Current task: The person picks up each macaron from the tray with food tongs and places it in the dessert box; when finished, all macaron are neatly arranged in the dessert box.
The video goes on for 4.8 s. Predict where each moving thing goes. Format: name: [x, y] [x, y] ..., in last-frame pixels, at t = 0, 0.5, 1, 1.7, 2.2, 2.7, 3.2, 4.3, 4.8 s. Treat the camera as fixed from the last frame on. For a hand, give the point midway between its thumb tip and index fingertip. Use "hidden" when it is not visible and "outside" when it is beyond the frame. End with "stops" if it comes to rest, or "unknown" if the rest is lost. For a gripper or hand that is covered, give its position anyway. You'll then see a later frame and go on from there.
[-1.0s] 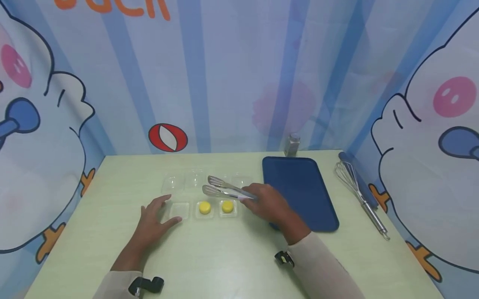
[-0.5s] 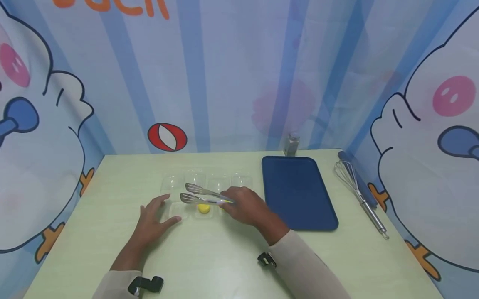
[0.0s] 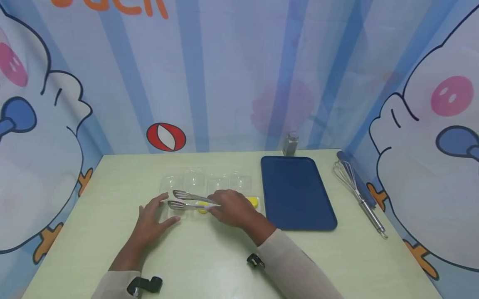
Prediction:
metal food tongs: [194, 202] [192, 203] [191, 205] [208, 198] [229, 191] [252, 187] [282, 185] [338, 187] [338, 189]
right hand: [209, 200] [207, 202] [207, 204] [222, 198] [241, 193] [261, 191] [288, 190] [334, 193] [336, 196]

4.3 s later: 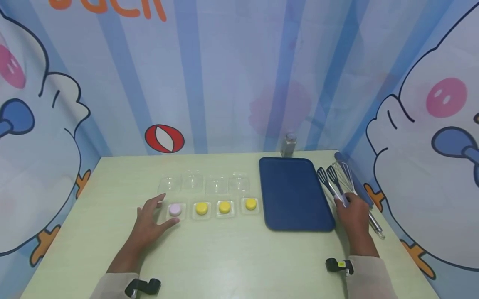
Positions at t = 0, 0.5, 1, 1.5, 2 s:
right hand: [332, 194] [334, 197] [333, 198] [331, 190] [317, 183]

